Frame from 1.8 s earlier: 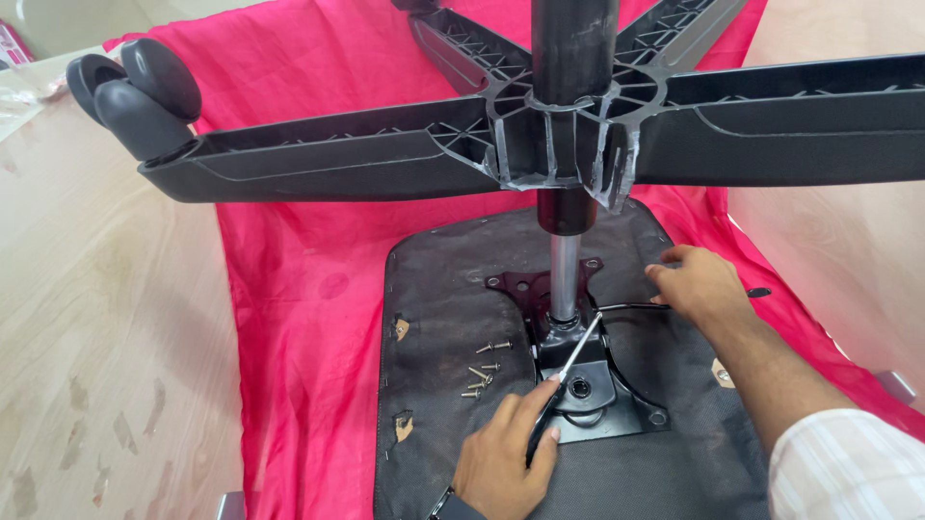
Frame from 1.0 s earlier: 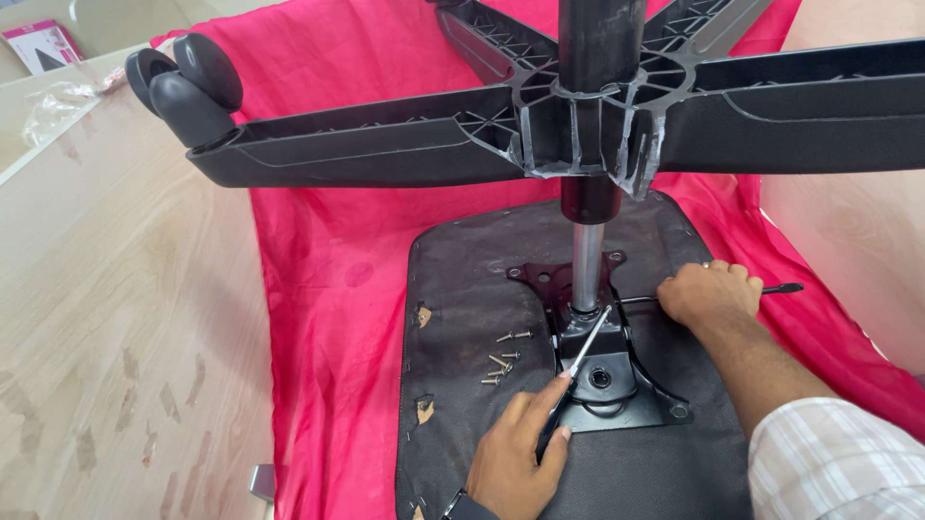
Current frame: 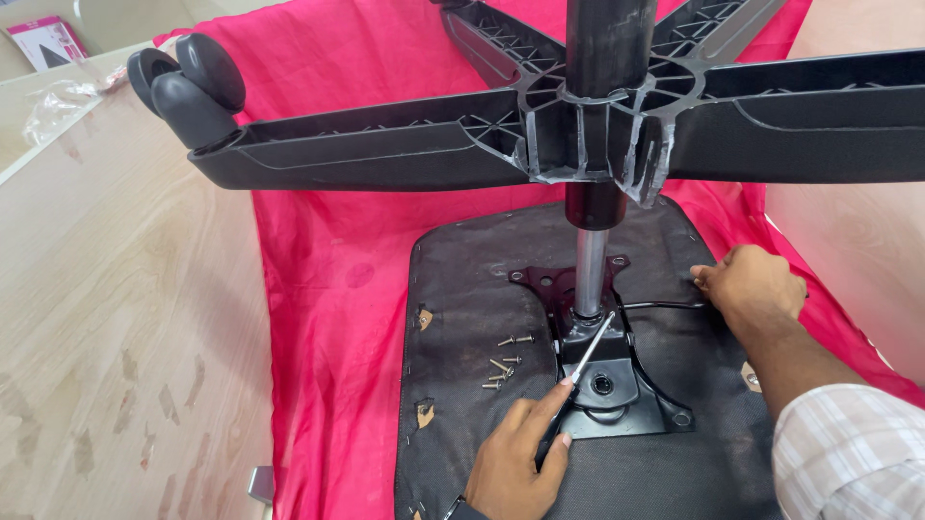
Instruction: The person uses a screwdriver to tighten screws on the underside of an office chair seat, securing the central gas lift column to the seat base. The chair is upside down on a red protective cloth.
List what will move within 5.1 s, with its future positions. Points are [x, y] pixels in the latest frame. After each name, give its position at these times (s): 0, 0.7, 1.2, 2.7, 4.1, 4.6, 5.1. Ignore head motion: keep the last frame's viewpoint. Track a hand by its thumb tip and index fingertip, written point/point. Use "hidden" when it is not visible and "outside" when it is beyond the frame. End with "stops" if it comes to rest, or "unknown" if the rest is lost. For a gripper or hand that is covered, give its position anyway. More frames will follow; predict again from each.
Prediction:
black-handled screwdriver: [569, 387] [572, 390] [570, 392] [581, 387] [700, 353] [798, 301] [796, 302]
left hand: [563, 439]/[565, 380] [563, 441]/[555, 380] [561, 441]/[555, 380] [489, 403]/[493, 380] [559, 401]/[535, 345] [566, 408]/[543, 344] [565, 410]/[539, 346]
right hand: [695, 275]/[726, 278] [696, 277]/[721, 269] [694, 283]/[729, 267] [533, 464]/[497, 410] [660, 301]/[696, 298] [801, 236]/[837, 242] [782, 256]/[828, 260]

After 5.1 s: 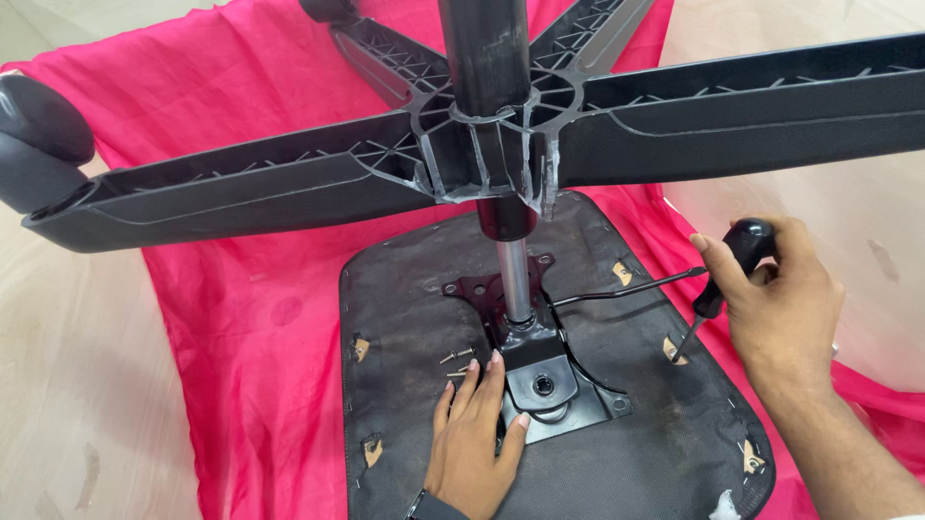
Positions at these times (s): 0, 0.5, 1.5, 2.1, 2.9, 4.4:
black-handled screwdriver: [720, 286] [722, 284] [721, 283] [713, 284] [700, 278] [709, 290]
left hand: [523, 419]/[491, 357] [523, 421]/[489, 356] [522, 418]/[491, 356] [523, 418]/[491, 357] [524, 418]/[493, 356] [484, 392]/[438, 354]
right hand: [703, 245]/[743, 243] [705, 244]/[744, 236] [708, 243]/[739, 238] [697, 248]/[732, 240] [702, 243]/[719, 216] [698, 250]/[750, 236]

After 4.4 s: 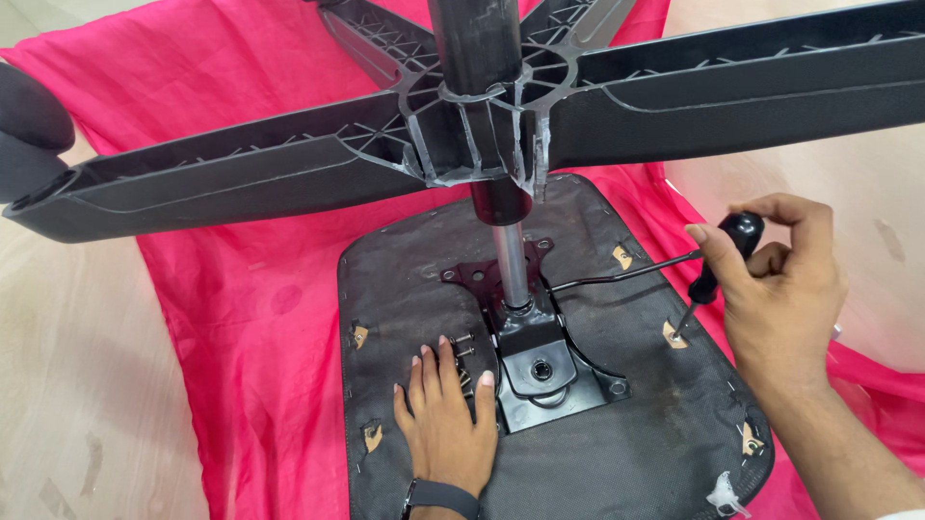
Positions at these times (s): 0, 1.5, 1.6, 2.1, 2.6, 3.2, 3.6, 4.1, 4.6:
black-handled screwdriver: [714, 274] [742, 285] [734, 287] [713, 288] [707, 279] [724, 281] [701, 282] [682, 284] [697, 283]
left hand: [486, 381]/[439, 343] [482, 381]/[450, 351] [482, 382]/[450, 351] [488, 382]/[453, 337] [677, 322]/[664, 268] [713, 305]/[714, 286] [694, 349]/[659, 339] [683, 312]/[680, 292] [686, 317]/[691, 283]
right hand: [703, 233]/[758, 218] [755, 230]/[799, 231] [738, 228]/[786, 230] [688, 259]/[709, 238] [683, 273]/[720, 218] [714, 283]/[734, 241] [687, 272]/[702, 242] [679, 280]/[676, 240] [694, 264]/[715, 252]

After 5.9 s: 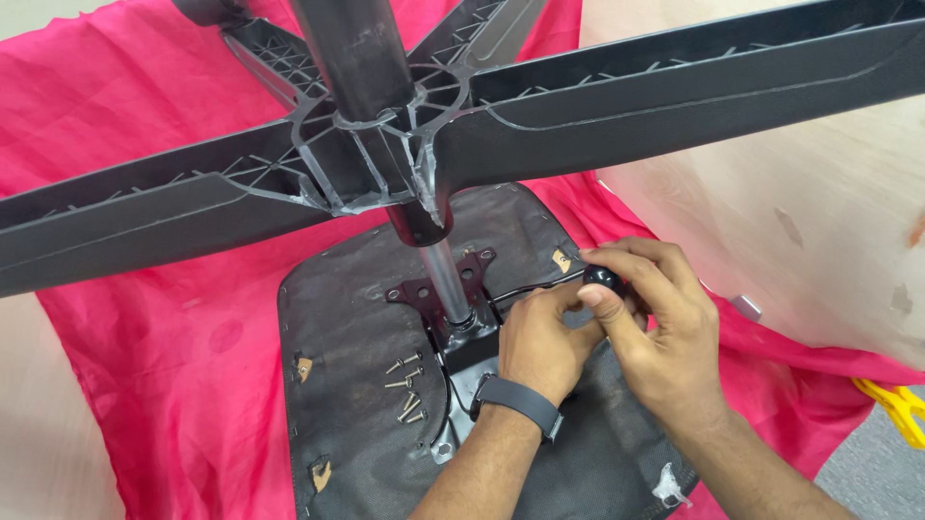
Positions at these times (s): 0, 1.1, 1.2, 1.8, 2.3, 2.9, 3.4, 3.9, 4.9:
black-handled screwdriver: [598, 290] [622, 286] [618, 287] [638, 302] [610, 291] [626, 292] [607, 287] [623, 279] [608, 275]
left hand: [612, 316]/[598, 292] [628, 318]/[622, 289] [619, 312]/[616, 289] [619, 318]/[617, 287] [604, 312]/[601, 300] [611, 321]/[608, 304] [606, 309]/[599, 291] [610, 308]/[611, 278] [601, 299]/[601, 279]
right hand: [583, 290]/[592, 255] [647, 265]/[628, 245] [629, 273]/[617, 249] [614, 303]/[622, 260] [587, 302]/[624, 264] [595, 290]/[642, 271] [597, 297]/[658, 219] [592, 278]/[616, 233] [591, 278]/[617, 243]

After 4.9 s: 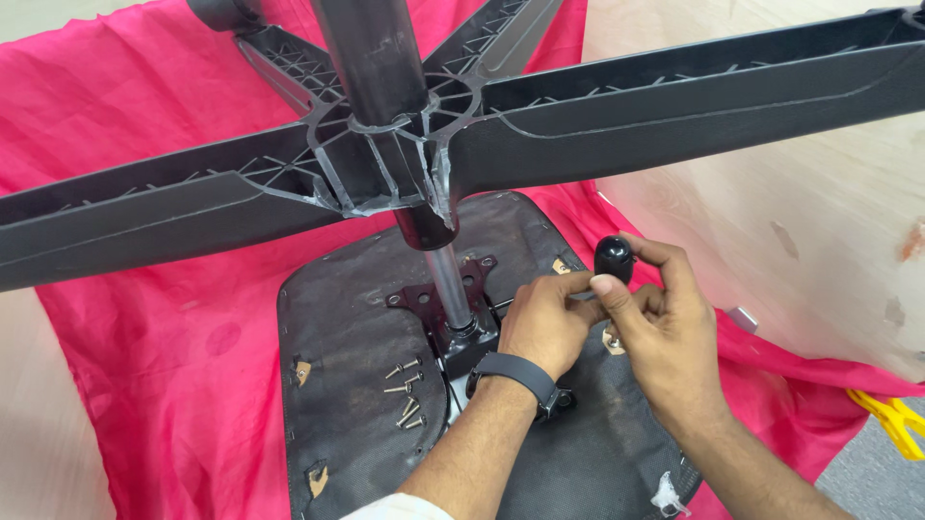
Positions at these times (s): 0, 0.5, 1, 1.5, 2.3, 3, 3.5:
black-handled screwdriver: [611, 277] [615, 278] [611, 281] [614, 279] [620, 293] [628, 287] [623, 279]
left hand: [604, 301]/[604, 281] [618, 310]/[606, 280] [604, 311]/[598, 300] [606, 308]/[602, 292] [620, 319]/[613, 297] [630, 318]/[616, 292] [625, 311]/[619, 292]
right hand: [595, 280]/[621, 246] [607, 283]/[617, 236] [576, 285]/[606, 249] [594, 284]/[616, 242] [585, 300]/[614, 243] [622, 288]/[627, 251] [613, 292]/[634, 250]

